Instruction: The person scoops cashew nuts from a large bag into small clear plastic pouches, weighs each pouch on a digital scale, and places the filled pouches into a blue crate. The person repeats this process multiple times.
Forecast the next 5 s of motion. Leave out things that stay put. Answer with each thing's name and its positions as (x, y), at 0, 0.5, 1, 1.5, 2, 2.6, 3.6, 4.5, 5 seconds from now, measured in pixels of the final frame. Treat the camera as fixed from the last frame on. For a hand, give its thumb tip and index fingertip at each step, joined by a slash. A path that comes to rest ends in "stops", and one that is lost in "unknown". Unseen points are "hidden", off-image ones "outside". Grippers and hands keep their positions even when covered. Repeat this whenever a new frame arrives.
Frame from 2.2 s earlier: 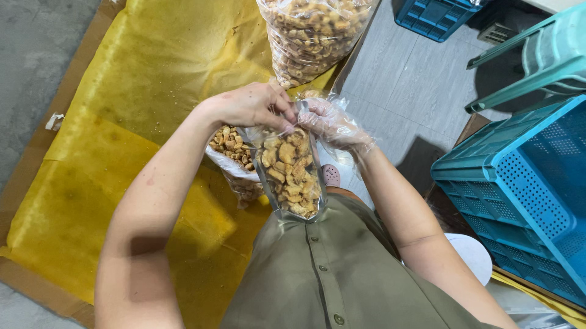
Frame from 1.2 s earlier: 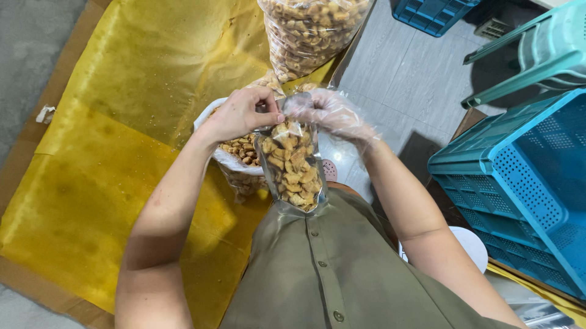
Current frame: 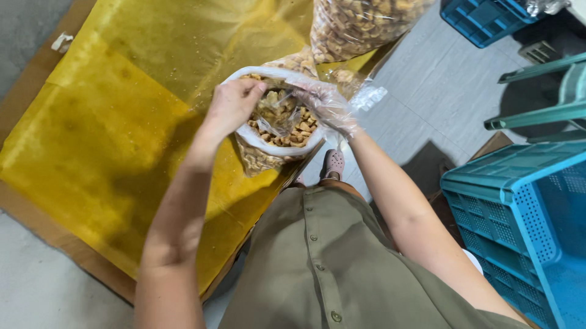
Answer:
clear plastic pouch with silver back: (277, 110) (272, 98) (255, 68) (253, 63) (265, 60) (309, 141) (336, 188) (475, 231) outside
left hand: (257, 87)/(257, 90) (261, 98)/(265, 87) (248, 92)/(249, 76) (249, 97)/(253, 79) (253, 86)/(260, 64) (302, 111)/(294, 92) (341, 121)/(340, 110) (444, 159)/(434, 152) outside
right hand: (298, 96)/(292, 89) (307, 91)/(300, 81) (307, 121)/(305, 119) (293, 91)/(294, 91) (302, 54)/(302, 23) (324, 84)/(319, 86) (351, 121)/(346, 121) (483, 171)/(472, 175) outside

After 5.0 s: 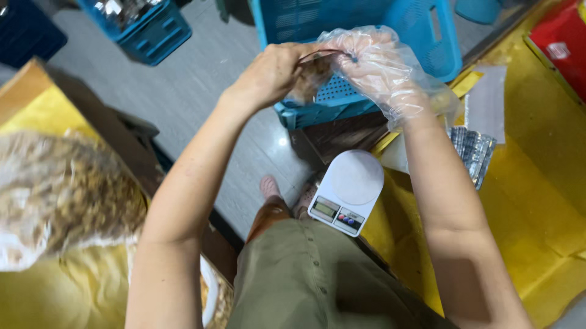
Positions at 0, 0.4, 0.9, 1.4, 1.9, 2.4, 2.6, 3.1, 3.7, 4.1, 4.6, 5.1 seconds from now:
clear plastic pouch with silver back: (311, 75) (352, 60) (336, 101) (355, 59) (355, 59) (355, 59) hidden hidden hidden hidden hidden hidden
clear plastic pouch with silver back: hidden hidden hidden hidden (405, 113) (408, 108) (406, 104) (344, 92) (151, 243) (109, 295) (116, 279) (41, 300)
left hand: (309, 65)/(323, 45) (333, 87)/(342, 73) (330, 127)/(325, 116) (368, 105)/(362, 92) (417, 119)/(400, 109) (402, 116)/(393, 110) (393, 112)/(390, 112) (328, 97)/(330, 99) (169, 244)/(168, 250) (137, 294)/(128, 285) (131, 289)/(111, 278) (73, 295)/(58, 309)
right hand: (335, 58)/(324, 47) (353, 82)/(349, 78) (337, 117)/(336, 117) (387, 70)/(386, 67) (430, 77)/(430, 73) (424, 82)/(423, 80) (427, 75)/(425, 72) (363, 68)/(354, 70) (156, 244)/(159, 247) (131, 290)/(133, 280) (122, 269)/(123, 261) (59, 293)/(28, 294)

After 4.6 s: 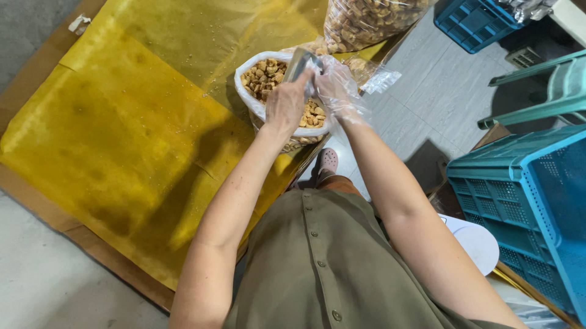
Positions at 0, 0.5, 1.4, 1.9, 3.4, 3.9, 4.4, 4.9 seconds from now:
clear plastic pouch with silver back: (301, 68) outside (289, 37) (288, 40) (289, 41) (289, 46) (295, 41) (238, 44)
left hand: (295, 87)/(306, 64) (281, 28)/(257, 12) (244, 65)/(242, 63) (247, 66)/(250, 63) (247, 74)/(240, 71) (245, 71)/(248, 76) (244, 64)/(236, 63) (226, 51)/(230, 31)
right hand: (311, 70)/(315, 68) (299, 17)/outside (322, 32)/(317, 31) (316, 30)/(315, 27) (319, 28)/(318, 24) (324, 30)/(322, 25) (316, 26)/(303, 26) (270, 41)/(262, 35)

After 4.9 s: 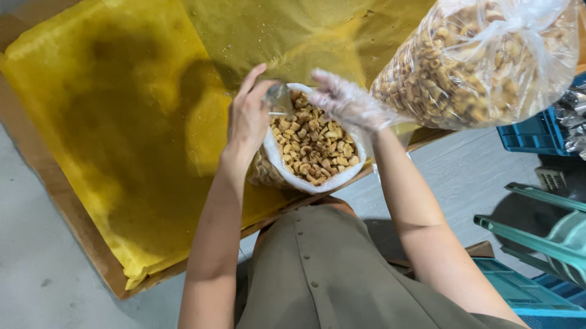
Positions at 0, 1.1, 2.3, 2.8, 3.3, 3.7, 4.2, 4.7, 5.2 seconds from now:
clear plastic pouch with silver back: (278, 101) (284, 114) (326, 129) (318, 123) (306, 108) (315, 98) (296, 114) (285, 119) (293, 120)
left hand: (263, 103)/(276, 86) (262, 120)/(277, 96) (339, 152)/(334, 119) (312, 140)/(308, 112) (298, 125)/(295, 89) (303, 120)/(303, 81) (287, 129)/(288, 96) (280, 131)/(277, 102) (287, 132)/(284, 102)
right hand: (311, 109)/(306, 94) (300, 151)/(307, 134) (378, 129)/(380, 120) (365, 120)/(364, 114) (311, 168)/(311, 167) (294, 171)/(293, 159) (333, 134)/(329, 130) (312, 137)/(307, 133) (352, 112)/(351, 108)

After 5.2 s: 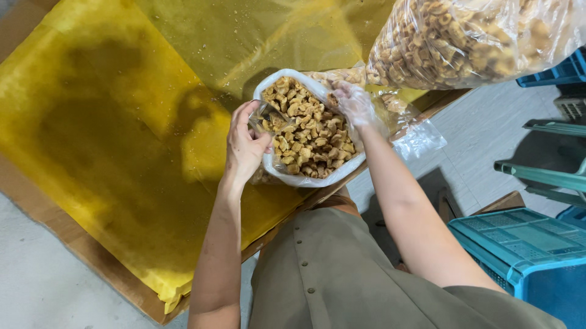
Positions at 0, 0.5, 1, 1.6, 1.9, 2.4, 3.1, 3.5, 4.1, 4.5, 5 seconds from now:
clear plastic pouch with silver back: (270, 121) (275, 125) (269, 127) (309, 137) (319, 136) (324, 137) (323, 139) (312, 135) (300, 146) (287, 145) (293, 148)
left hand: (266, 136)/(256, 103) (266, 139)/(261, 105) (265, 142)/(257, 107) (314, 154)/(305, 114) (321, 150)/(307, 114) (325, 157)/(309, 115) (314, 148)/(313, 117) (306, 146)/(304, 118) (290, 162)/(291, 131) (274, 160)/(277, 127) (285, 166)/(283, 128)
right hand: (337, 92)/(335, 88) (298, 160)/(295, 126) (304, 151)/(307, 124) (357, 123)/(348, 108) (354, 129)/(339, 113) (370, 109)/(352, 105) (370, 89)/(348, 94) (345, 105)/(336, 95) (322, 176)/(314, 147) (322, 162)/(313, 145) (328, 138)/(329, 132)

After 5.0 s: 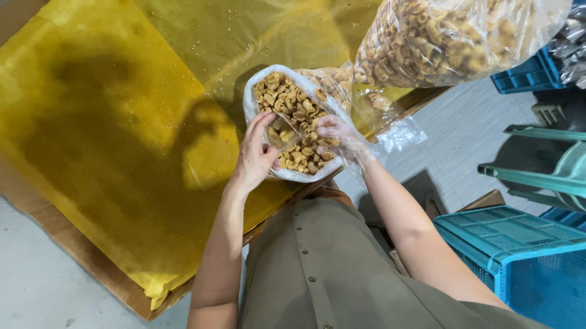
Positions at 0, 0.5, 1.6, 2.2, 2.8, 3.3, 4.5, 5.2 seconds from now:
clear plastic pouch with silver back: (282, 133) (319, 132) (290, 122) (262, 128) (296, 124) (291, 131) (546, 293) outside
left hand: (274, 151)/(272, 115) (320, 148)/(307, 114) (278, 137)/(283, 110) (251, 142)/(258, 111) (281, 140)/(288, 109) (280, 137)/(285, 111) (538, 286)/(562, 288) outside
right hand: (317, 129)/(318, 123) (348, 114)/(350, 110) (323, 115)/(323, 110) (283, 132)/(281, 124) (317, 142)/(310, 118) (328, 124)/(322, 108) (542, 293)/(553, 286) outside

